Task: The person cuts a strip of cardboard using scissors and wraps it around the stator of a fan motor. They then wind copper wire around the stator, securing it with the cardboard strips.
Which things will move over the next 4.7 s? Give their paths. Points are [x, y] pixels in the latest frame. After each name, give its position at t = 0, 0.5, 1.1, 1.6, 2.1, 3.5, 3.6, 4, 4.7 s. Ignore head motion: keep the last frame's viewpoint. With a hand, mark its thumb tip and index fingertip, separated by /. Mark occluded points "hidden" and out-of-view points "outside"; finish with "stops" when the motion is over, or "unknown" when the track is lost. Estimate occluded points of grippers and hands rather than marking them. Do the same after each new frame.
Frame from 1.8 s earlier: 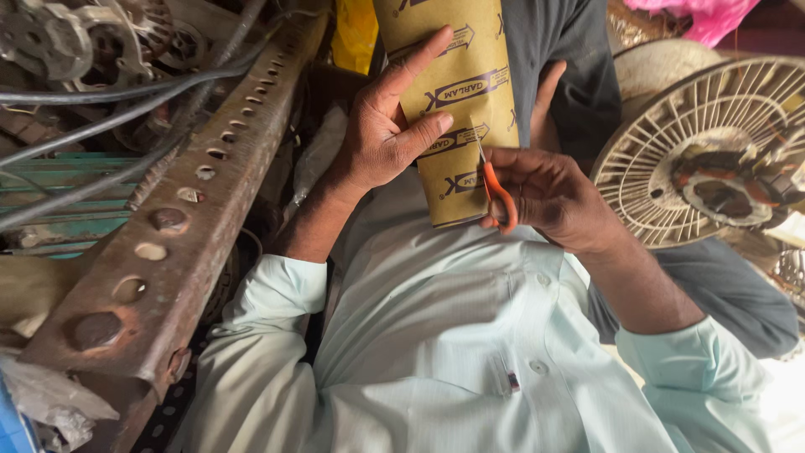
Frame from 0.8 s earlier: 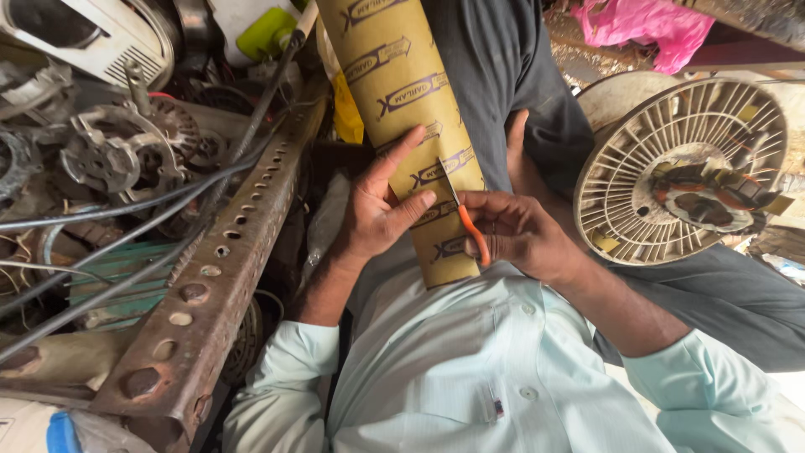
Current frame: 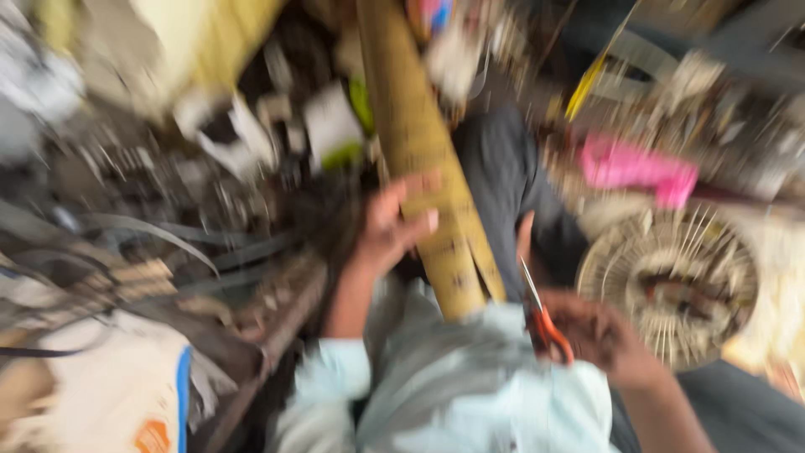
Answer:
orange-handled scissors: [543, 318] [569, 310] [514, 353] [425, 235] [399, 222] [418, 225] [416, 226] [417, 224] [435, 265]
roll of printed yellow cardboard: [421, 157] [417, 235] [547, 152] [461, 138] stops
wide yellow cardboard strip: hidden hidden [392, 108] [342, 158] [330, 173] [347, 194] [352, 197] [352, 197] [339, 261]
left hand: [433, 220]/[436, 183] [424, 246]/[424, 226] [430, 134]/[443, 128] [369, 156]/[396, 154] [339, 177]/[360, 181] [362, 202]/[375, 206] [365, 203]/[379, 210] [369, 207]/[380, 210] [380, 252]/[367, 229]
right hand: [568, 345]/[531, 307] [581, 346]/[557, 292] [519, 395]/[507, 330] [438, 284]/[409, 216] [420, 252]/[390, 207] [430, 259]/[413, 219] [426, 259]/[410, 212] [427, 263]/[411, 215] [435, 283]/[425, 252]

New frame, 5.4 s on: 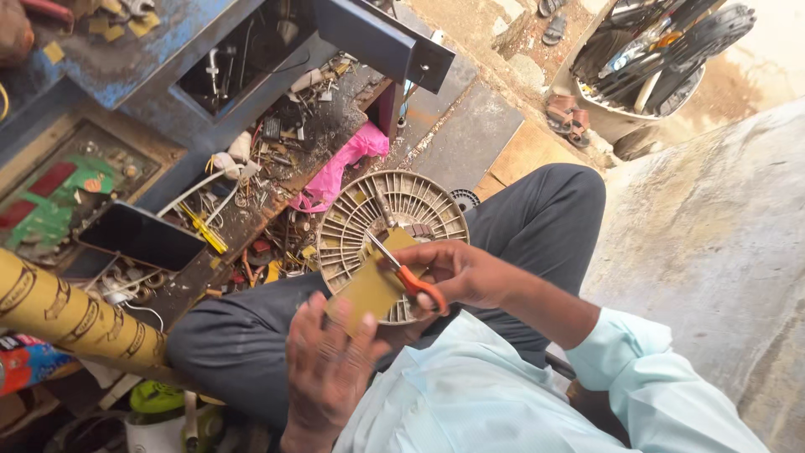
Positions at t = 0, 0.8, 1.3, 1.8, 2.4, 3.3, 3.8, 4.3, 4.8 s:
orange-handled scissors: [405, 274] [382, 283] [376, 282] [376, 283] [379, 278] [382, 292] [392, 283] stops
wide yellow cardboard strip: [374, 282] [378, 212] [378, 219] [375, 216] [394, 220] [405, 229] [395, 227] [390, 221] [392, 228]
left hand: [375, 342]/[361, 319] [333, 222]/[328, 218] [335, 229]/[331, 229] [335, 229]/[330, 229] [350, 239]/[346, 233] [362, 242]/[367, 234] [356, 234]/[356, 230] [361, 232]/[358, 236] [362, 242]/[362, 240]
right hand: [425, 304]/[383, 267] [393, 316]/[368, 266] [386, 314]/[364, 268] [389, 313]/[365, 270] [390, 305]/[369, 266] [390, 312]/[365, 274] [401, 315]/[379, 269] [397, 310]/[376, 267] [395, 309]/[377, 271]

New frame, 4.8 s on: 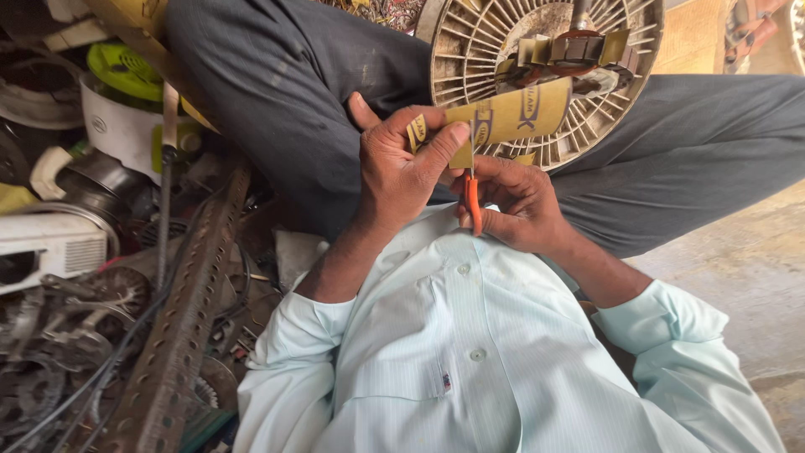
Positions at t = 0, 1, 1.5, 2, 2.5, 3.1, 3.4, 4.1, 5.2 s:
orange-handled scissors: [472, 191] [474, 196] [480, 203] [476, 203] [491, 191] [482, 187] [482, 185] [487, 181] [631, 90]
wide yellow cardboard strip: [509, 116] [516, 138] [516, 141] [514, 140] [501, 111] [498, 113] [501, 123] [513, 129] [574, 93]
left hand: [460, 126]/[456, 123] [474, 147]/[465, 134] [476, 157]/[467, 142] [475, 151]/[469, 143] [464, 122]/[458, 114] [458, 117]/[459, 106] [461, 127]/[460, 115] [469, 151]/[467, 124] [510, 163]/[540, 149]
right hand: [467, 222]/[458, 169] [467, 230]/[453, 176] [464, 231]/[452, 179] [462, 234]/[453, 187] [487, 236]/[470, 176] [481, 231]/[467, 172] [478, 228]/[466, 170] [474, 218]/[468, 157] [556, 153]/[550, 143]

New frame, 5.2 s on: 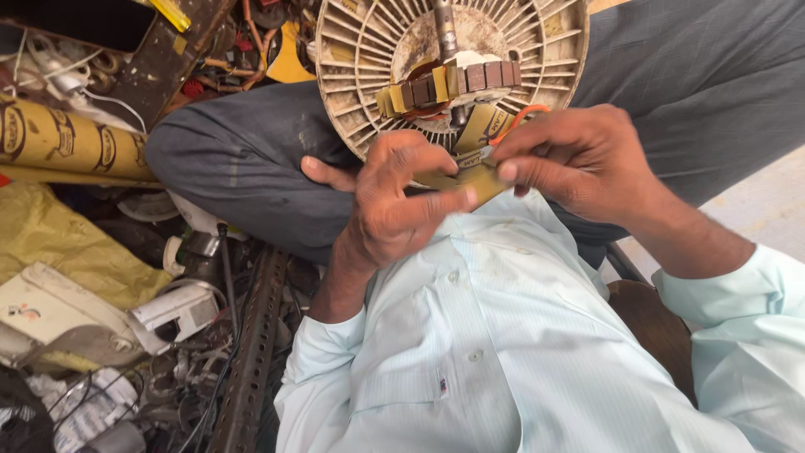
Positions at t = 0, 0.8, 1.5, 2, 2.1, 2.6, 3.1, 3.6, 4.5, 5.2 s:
small yellow cardboard piece: [475, 184] [461, 112] [467, 82] [466, 86] [462, 96] [450, 85] stops
small yellow cardboard piece: hidden hidden [471, 159] [471, 159] [471, 159] [471, 159] [457, 169] [469, 162] [454, 179] [474, 108]
left hand: [460, 196]/[472, 188] [480, 137]/[446, 100] [464, 110]/[416, 53] [456, 117]/[452, 38] [481, 116]/[475, 40] [453, 187]/[434, 158] [440, 173]/[445, 160] [452, 164]/[463, 131] [440, 180]/[428, 169] [470, 140]/[451, 123]
right hand: [507, 171]/[501, 158] [490, 111]/[492, 86] [484, 91]/[518, 2] [485, 114]/[505, 9] [488, 120]/[498, 19] [505, 112]/[543, 69] [473, 177]/[468, 162] [481, 174]/[490, 150] [484, 215]/[477, 161] [495, 133]/[506, 113]

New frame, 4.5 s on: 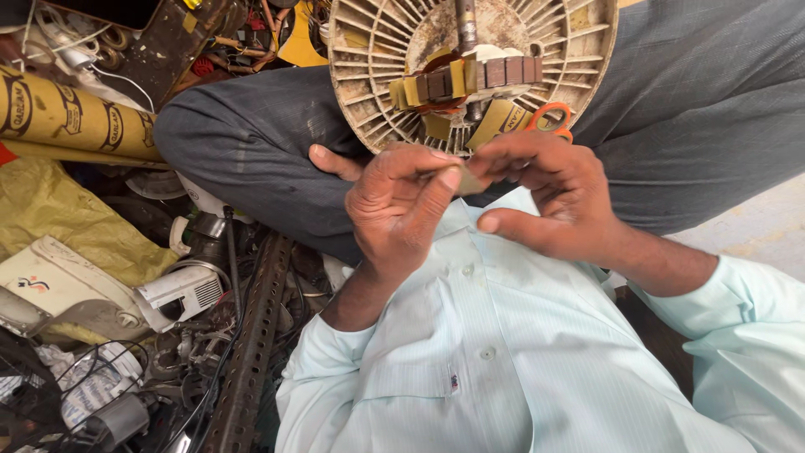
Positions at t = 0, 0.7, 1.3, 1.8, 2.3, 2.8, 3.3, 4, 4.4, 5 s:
small yellow cardboard piece: [465, 179] [491, 106] [481, 82] [507, 62] hidden hidden hidden [495, 70] [475, 91] [467, 118]
fan motor stator with shaft: [467, 82] [467, 82] [467, 82] [503, 67] [527, 71] [545, 73] [472, 79] [498, 80] [470, 90] [470, 120]
left hand: [451, 177]/[439, 165] [485, 137]/[466, 120] [479, 105]/[430, 98] [474, 72]/outside [531, 98]/[560, 64] [524, 120]/[496, 117] [469, 99]/outside [490, 107]/[486, 90] [459, 134]/[412, 73] [456, 134]/[444, 130]
right hand: [494, 217]/[491, 159] [512, 131]/[526, 110] [497, 110]/[529, 62] [514, 99]/outside [519, 96]/outside [512, 105]/[540, 14] [493, 99]/[489, 80] [501, 94]/[513, 76] [521, 104]/[527, 51] [466, 137]/[474, 119]

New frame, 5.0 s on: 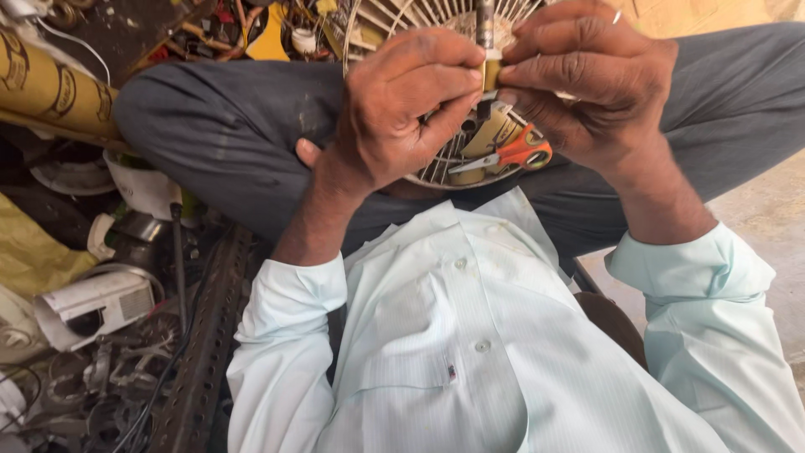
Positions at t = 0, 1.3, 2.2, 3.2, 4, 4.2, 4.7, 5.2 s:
orange-handled scissors: [506, 155] [498, 151] [497, 131] [503, 116] stops
small yellow cardboard piece: [491, 76] [490, 56] [490, 56] [490, 56] [490, 56] [490, 56] [490, 56] hidden
small yellow cardboard piece: [467, 177] [467, 177] [467, 177] [486, 170] [534, 79] [540, 78] [548, 73] [540, 61]
fan motor stator with shaft: [491, 81] [486, 64] [486, 64] [486, 64] [486, 64] [486, 64] [486, 64] [497, 71]
left hand: [478, 91]/[473, 82] [404, 139]/[392, 115] [420, 194]/[417, 199] [457, 180]/[463, 167] [521, 98]/[523, 77] [531, 104]/[524, 73] [525, 88]/[544, 51] [525, 81]/outside
right hand: [489, 93]/[504, 70] [529, 169]/[506, 141] [508, 158]/[505, 140] [507, 172]/[499, 163] [543, 108]/[555, 84] [547, 104]/[575, 59] [540, 106]/[593, 56] [531, 89]/[577, 10]

